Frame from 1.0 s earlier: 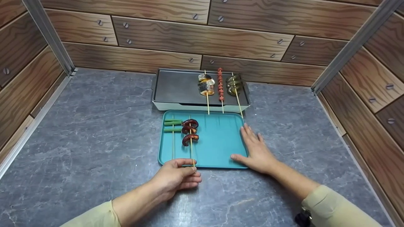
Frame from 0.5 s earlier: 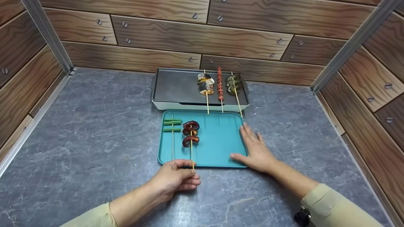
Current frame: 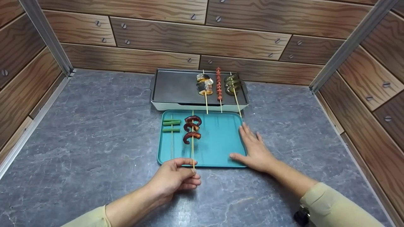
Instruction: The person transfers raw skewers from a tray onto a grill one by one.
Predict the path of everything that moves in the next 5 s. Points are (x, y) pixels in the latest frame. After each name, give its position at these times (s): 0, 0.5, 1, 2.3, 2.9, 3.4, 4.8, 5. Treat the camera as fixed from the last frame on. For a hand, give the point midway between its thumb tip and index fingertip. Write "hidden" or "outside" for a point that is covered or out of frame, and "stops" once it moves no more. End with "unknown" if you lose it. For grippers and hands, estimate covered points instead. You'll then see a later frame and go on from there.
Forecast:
dark red octopus tentacle skewer: (193, 136) (187, 125) (181, 116) (178, 89) (186, 86) (188, 88) stops
left hand: (204, 169) (199, 159) (194, 150) (191, 119) (197, 111) (198, 112) (174, 164) (176, 170)

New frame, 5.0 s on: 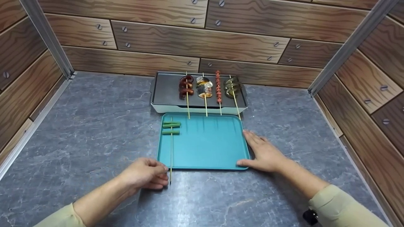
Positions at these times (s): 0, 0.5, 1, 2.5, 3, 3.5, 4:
green bean skewer: (172, 133) (172, 133) (173, 133) (175, 126) (176, 124) (171, 105) (170, 87)
left hand: (175, 172) (180, 178) (181, 177) (183, 173) (183, 173) (180, 154) (180, 128)

